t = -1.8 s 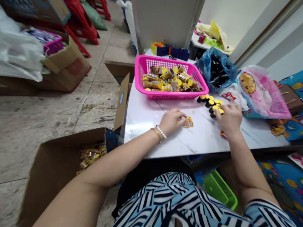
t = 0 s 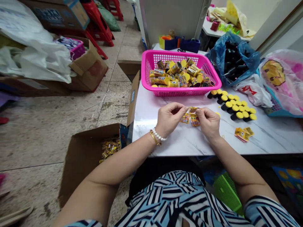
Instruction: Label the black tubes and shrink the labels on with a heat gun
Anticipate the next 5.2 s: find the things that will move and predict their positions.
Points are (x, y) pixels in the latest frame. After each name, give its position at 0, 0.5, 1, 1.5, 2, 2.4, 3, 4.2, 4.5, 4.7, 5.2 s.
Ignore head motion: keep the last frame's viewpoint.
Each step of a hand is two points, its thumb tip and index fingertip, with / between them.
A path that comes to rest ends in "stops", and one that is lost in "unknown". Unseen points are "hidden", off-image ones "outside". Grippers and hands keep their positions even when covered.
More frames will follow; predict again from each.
black tube with yellow cap: (217, 116) (217, 116) (218, 116) (197, 111) (194, 108) (181, 108) (182, 107) (186, 113) (185, 113) (181, 110) (188, 80)
yellow printed label sleeve: (192, 111) (188, 110) (187, 112) (186, 109) (189, 106) (179, 107) (182, 106) (187, 113) (186, 112) (182, 109) hidden
left hand: (188, 108)/(186, 111) (190, 111)/(188, 110) (187, 110)/(186, 110) (186, 108)/(185, 108) (186, 103)/(184, 104) (188, 109)/(186, 106) (190, 111)/(187, 107) (190, 103)/(189, 115) (186, 100)/(186, 113) (188, 104)/(186, 110) (183, 117)/(183, 118)
right hand: (197, 110)/(197, 118) (188, 114)/(188, 116) (215, 116)/(215, 111) (197, 113)/(198, 106) (192, 114)/(200, 107) (189, 111)/(186, 100) (187, 113)/(189, 107) (191, 113)/(192, 111) (185, 118)/(187, 106) (185, 115)/(185, 107) (222, 88)/(217, 83)

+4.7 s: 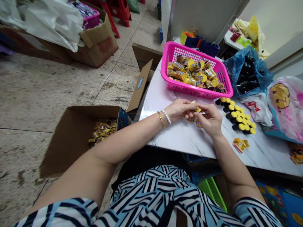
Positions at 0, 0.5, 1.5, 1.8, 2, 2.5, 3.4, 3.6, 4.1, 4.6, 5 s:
black tube with yellow cap: (196, 108) (207, 82) stops
black tube with yellow cap: hidden hidden hidden hidden hidden hidden hidden (241, 127) (218, 118) (209, 115) (209, 114)
yellow printed label sleeve: hidden (195, 118) (207, 108) (208, 108) (208, 107) (207, 110) (203, 111) (207, 117) (204, 112) (201, 110) (206, 112)
left hand: (204, 104)/(198, 109) (192, 116)/(191, 117) (198, 104)/(196, 103) (201, 107)/(200, 108) (200, 105)/(199, 106) (202, 107)/(199, 108) (205, 110)/(197, 112) (207, 115)/(202, 116) (202, 112)/(201, 111) (201, 107)/(199, 108) (202, 106)/(199, 107)
right hand: (197, 114)/(198, 106) (242, 97)/(236, 92) (205, 109)/(205, 105) (206, 108)/(203, 110) (207, 108)/(203, 112) (205, 109)/(202, 116) (225, 115)/(227, 115) (238, 125)/(246, 126) (224, 120)/(223, 112) (211, 117)/(215, 114) (210, 117)/(217, 113)

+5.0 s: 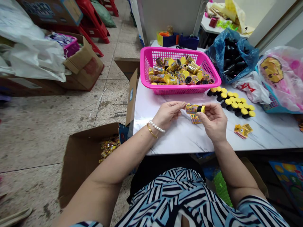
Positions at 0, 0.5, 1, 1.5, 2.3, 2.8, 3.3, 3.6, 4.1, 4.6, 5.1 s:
black tube with yellow cap: (197, 109) (189, 106) (186, 108) (186, 109) (186, 107) (193, 114) (188, 105) (191, 92) (196, 69) stops
yellow printed label sleeve: (191, 109) (186, 106) (186, 108) (185, 110) (185, 107) (191, 115) (187, 105) hidden hidden hidden hidden
black tube with yellow cap: hidden hidden hidden hidden hidden hidden hidden hidden (227, 103) (216, 113) (216, 111)
yellow printed label sleeve: hidden hidden hidden hidden hidden hidden hidden hidden (198, 116) (195, 112) (195, 102)
left hand: (188, 103)/(186, 105) (191, 109)/(190, 105) (192, 110)/(190, 106) (189, 106)/(184, 108) (189, 111)/(188, 106) (193, 108)/(189, 114) (186, 96)/(184, 107) (187, 101)/(181, 106) (196, 117)/(195, 119) (191, 109)/(193, 108) (183, 102)/(182, 106)
right hand: (197, 113)/(204, 107) (193, 111)/(191, 103) (193, 114)/(191, 107) (191, 114)/(190, 108) (189, 108)/(188, 103) (190, 115)/(191, 108) (190, 106)/(188, 102) (220, 72)/(224, 62) (224, 105)/(228, 100) (214, 113)/(217, 107) (198, 98)/(196, 104)

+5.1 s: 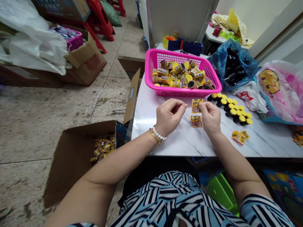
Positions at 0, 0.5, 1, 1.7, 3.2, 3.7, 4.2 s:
black tube with yellow cap: (217, 117) (217, 115) (215, 117) (198, 107) (189, 107) (187, 108) (189, 110)
yellow printed label sleeve: (197, 105) (193, 108) (186, 108) (187, 107) (187, 107) (186, 107) (188, 110)
left hand: (186, 105)/(185, 108) (194, 112)/(193, 110) (188, 106)/(185, 110) (188, 107)/(187, 106) (192, 110)/(190, 106) (190, 109)/(187, 104) (190, 106)/(185, 111)
right hand: (200, 102)/(198, 108) (197, 107)/(194, 113) (209, 115)/(212, 109) (200, 109)/(198, 104) (194, 112)/(195, 104) (191, 113)/(193, 107) (192, 111)/(191, 106)

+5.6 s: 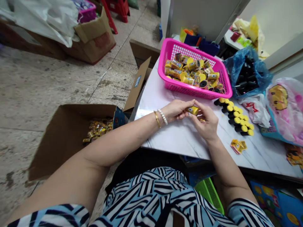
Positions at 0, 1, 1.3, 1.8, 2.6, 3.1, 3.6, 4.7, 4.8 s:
black tube with yellow cap: (219, 102) (221, 107) (222, 114) (222, 114) (222, 114) (222, 114) (219, 114) (208, 110) (207, 110)
yellow printed label sleeve: hidden (200, 122) (197, 125) (203, 124) (204, 113) (201, 113) (196, 112) (195, 107) (195, 107)
left hand: (197, 99)/(193, 111) (198, 117)/(200, 118) (198, 122)/(198, 123) (203, 119)/(203, 120) (203, 110)/(201, 111) (202, 115)/(200, 114) (197, 109)/(195, 110) (196, 102)/(193, 106) (196, 103)/(194, 106)
right hand: (190, 118)/(195, 104) (219, 104)/(222, 102) (222, 116)/(226, 109) (207, 121)/(204, 122) (209, 113)/(202, 117) (199, 117)/(198, 126) (216, 113)/(217, 109) (207, 111)/(211, 109) (207, 109)/(210, 108)

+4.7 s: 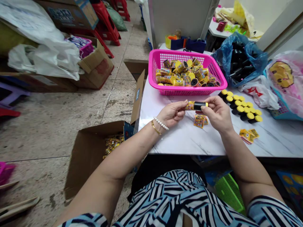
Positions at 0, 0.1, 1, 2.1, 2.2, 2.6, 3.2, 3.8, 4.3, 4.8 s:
black tube with yellow cap: (201, 106) (200, 105) (200, 102) (200, 103) (198, 103) (201, 100) (197, 104) (191, 107) (197, 98) (194, 100)
yellow printed label sleeve: (190, 105) (189, 105) (187, 102) (189, 102) (189, 103) (187, 102) (190, 103) (188, 107) (195, 98) (192, 100)
left hand: (190, 101)/(188, 105) (190, 101)/(188, 104) (188, 102)/(188, 101) (189, 99)/(188, 102) (189, 100)/(189, 102) (186, 99)/(185, 99) (186, 100)/(188, 102) (197, 106)/(195, 103) (205, 103)/(201, 99) (202, 101)/(198, 96)
right hand: (200, 106)/(205, 104) (200, 104)/(204, 103) (202, 100)/(202, 103) (197, 107)/(201, 103) (196, 108)/(199, 101) (202, 100)/(202, 97) (196, 107)/(200, 102) (196, 113)/(196, 101) (201, 106)/(202, 99) (196, 105)/(198, 100)

